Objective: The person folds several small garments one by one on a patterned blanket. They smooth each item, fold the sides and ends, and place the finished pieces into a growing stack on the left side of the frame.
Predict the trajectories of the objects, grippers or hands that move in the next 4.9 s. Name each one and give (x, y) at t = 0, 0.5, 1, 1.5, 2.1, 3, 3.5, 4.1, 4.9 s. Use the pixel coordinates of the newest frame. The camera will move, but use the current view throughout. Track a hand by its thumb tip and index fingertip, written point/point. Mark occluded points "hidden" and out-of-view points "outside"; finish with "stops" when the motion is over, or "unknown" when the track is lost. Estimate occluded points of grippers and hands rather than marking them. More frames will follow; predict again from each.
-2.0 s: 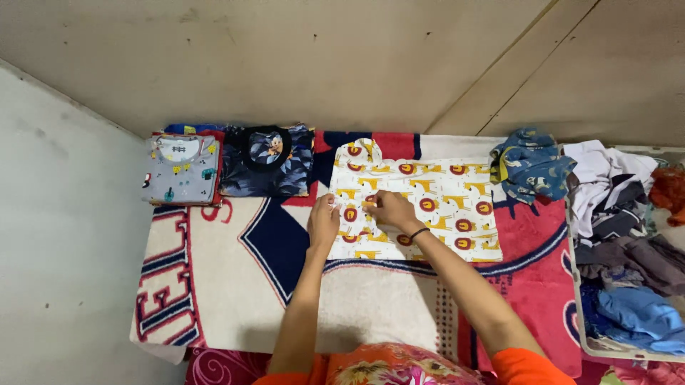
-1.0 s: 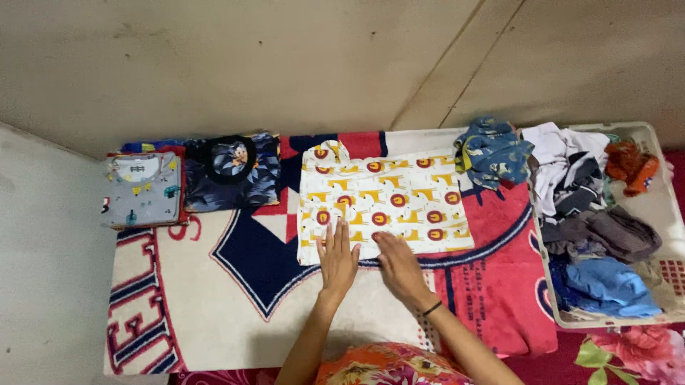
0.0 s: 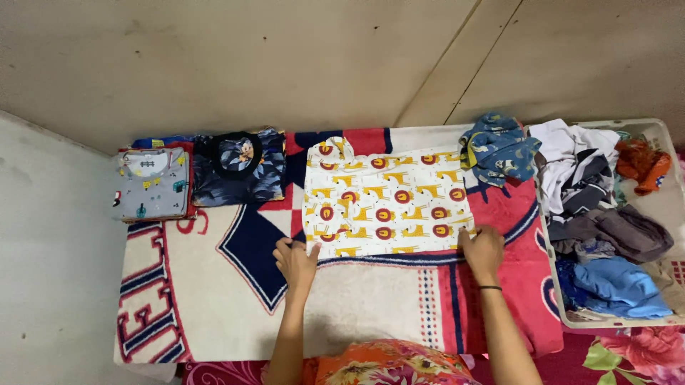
white shirt with yellow lion print: (386, 203) (388, 210) (385, 228) (389, 229) (388, 236) stops
left hand: (320, 247)/(305, 250) (312, 260)/(303, 254) (317, 207)/(309, 205) (313, 164)/(310, 162) (318, 150)/(316, 150) (319, 163)/(307, 150) (349, 190)/(337, 169) (327, 171)/(332, 145) (324, 215)/(327, 199)
right hand: (461, 229)/(476, 230) (470, 243)/(483, 232) (463, 205)/(468, 206) (450, 182)/(460, 183) (349, 167)/(333, 157) (355, 156)/(355, 144) (412, 207)/(419, 183) (450, 196)/(446, 176) (453, 204)/(454, 196)

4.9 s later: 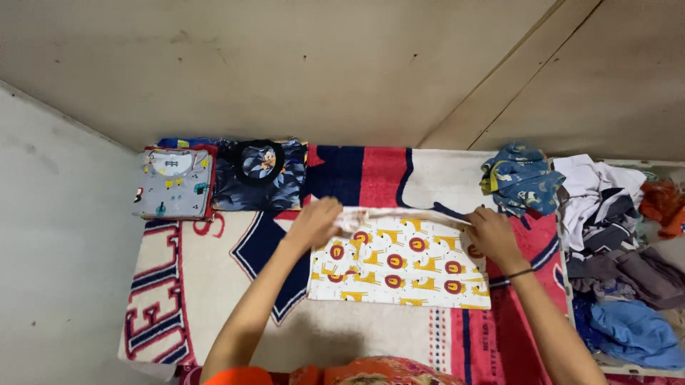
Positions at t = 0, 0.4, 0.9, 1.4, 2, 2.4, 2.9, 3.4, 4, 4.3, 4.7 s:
left hand: (335, 228)/(340, 213) (337, 259)/(339, 255) (352, 264)/(356, 252) (312, 225)/(309, 223) (319, 223)/(316, 224) (324, 228)/(316, 220) (350, 246)/(339, 227) (354, 250)/(341, 225) (434, 246)/(448, 242) (480, 250)/(488, 251) (476, 241)/(478, 241)
right hand: (467, 229)/(468, 220) (461, 248)/(458, 238) (464, 250)/(461, 241) (464, 248)/(472, 250) (415, 245)/(429, 224) (449, 239)/(468, 218) (397, 249)/(407, 225) (483, 248)/(505, 229) (483, 282)/(496, 276) (471, 292)/(488, 287) (467, 291)/(473, 289)

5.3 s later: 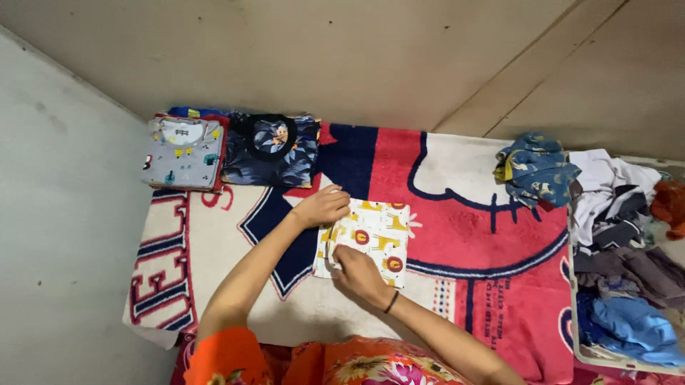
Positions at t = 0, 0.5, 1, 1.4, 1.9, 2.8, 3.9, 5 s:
white shirt with yellow lion print: (366, 238) (359, 239) (358, 241) (358, 241) (356, 251) (404, 228) stops
left hand: (350, 208)/(346, 209) (333, 212)/(327, 214) (331, 215)/(338, 215) (363, 238)/(345, 209) (379, 231)/(391, 204) (366, 254)/(373, 253) (371, 191)/(371, 189) (369, 207)/(363, 193)
right hand: (334, 271)/(335, 260) (324, 275)/(323, 266) (342, 248)/(339, 240) (365, 247)/(384, 220) (378, 269)/(402, 248) (423, 272)/(416, 262) (447, 206)/(447, 206) (457, 228)/(463, 222)

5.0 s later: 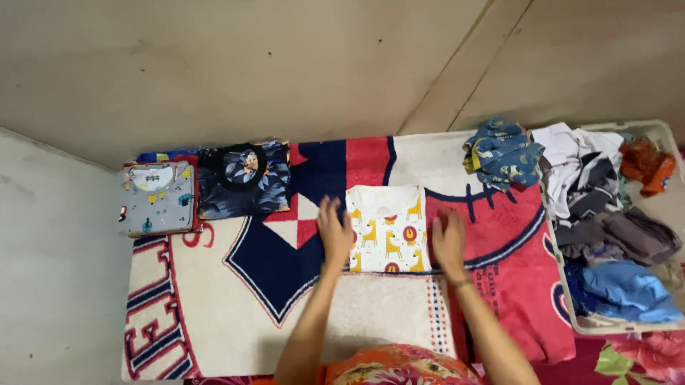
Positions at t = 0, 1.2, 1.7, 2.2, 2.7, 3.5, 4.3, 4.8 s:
white shirt with yellow lion print: (387, 229) (210, 207) (146, 202) (141, 195) (148, 201) (141, 205) stops
blue panda shirt with yellow collar: (503, 155) (503, 155) (503, 155) (503, 155) (503, 155) (503, 155) (412, 200) (408, 224)
left hand: (346, 213)/(338, 200) (178, 212)/(173, 198) (123, 217)/(118, 207) (112, 205)/(107, 182) (119, 213)/(121, 192) (217, 203)/(218, 197) (362, 229)/(349, 187) (366, 234)/(371, 214)
right hand: (434, 218)/(440, 211) (225, 219)/(240, 174) (174, 221)/(175, 173) (172, 212)/(153, 180) (173, 217)/(156, 184) (433, 194)/(433, 193) (451, 198)/(474, 185) (442, 233)/(441, 201)

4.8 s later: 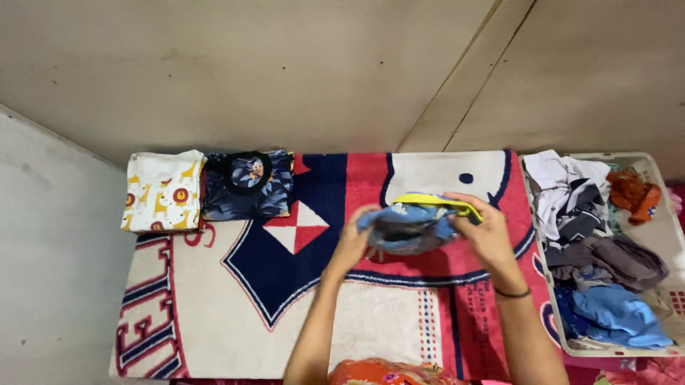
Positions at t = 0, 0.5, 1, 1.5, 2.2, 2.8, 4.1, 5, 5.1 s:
blue panda shirt with yellow collar: (412, 225) (388, 167) (373, 215) (379, 217) (388, 234) (374, 259) (380, 223) stops
left hand: (374, 225)/(379, 207) (314, 166)/(333, 161) (329, 269)/(333, 248) (326, 237)/(334, 220) (309, 210)/(311, 203) (323, 233)/(322, 235) (316, 260)/(311, 258) (315, 259)/(313, 260) (311, 261)/(305, 251)
right hand: (445, 222)/(445, 193) (481, 174)/(479, 169) (419, 248)/(414, 237) (383, 276)/(382, 264) (490, 231)/(500, 212) (437, 234)/(439, 237) (451, 262)/(455, 258) (445, 256)/(455, 260) (446, 255)/(462, 253)

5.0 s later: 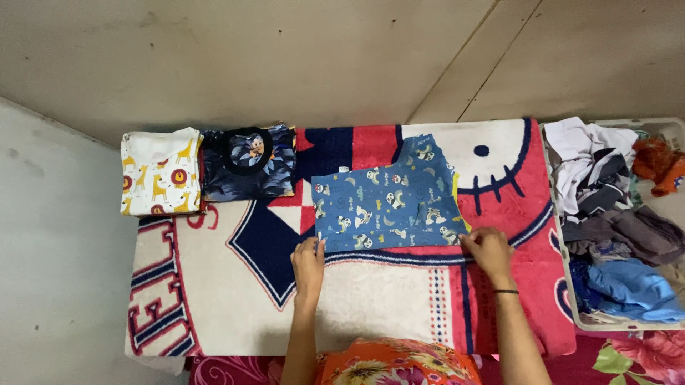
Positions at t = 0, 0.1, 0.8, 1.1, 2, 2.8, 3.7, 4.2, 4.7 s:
blue panda shirt with yellow collar: (389, 204) (389, 205) (385, 203) (385, 203) (396, 209) (394, 211) (393, 211) (393, 209) (393, 223)
left hand: (323, 241)/(321, 242) (318, 244)/(312, 234) (361, 247)/(334, 227) (340, 235)/(320, 217) (412, 155)/(411, 142) (349, 175)/(347, 168) (335, 189)/(329, 182) (333, 192)/(335, 182) (326, 206)/(330, 200)
right hand: (459, 235)/(470, 239) (460, 234)/(477, 232) (409, 253)/(422, 221) (443, 221)/(445, 207) (417, 140)/(414, 132) (441, 168)/(434, 162) (434, 154)/(436, 154) (438, 159)/(441, 150) (449, 217)/(440, 212)

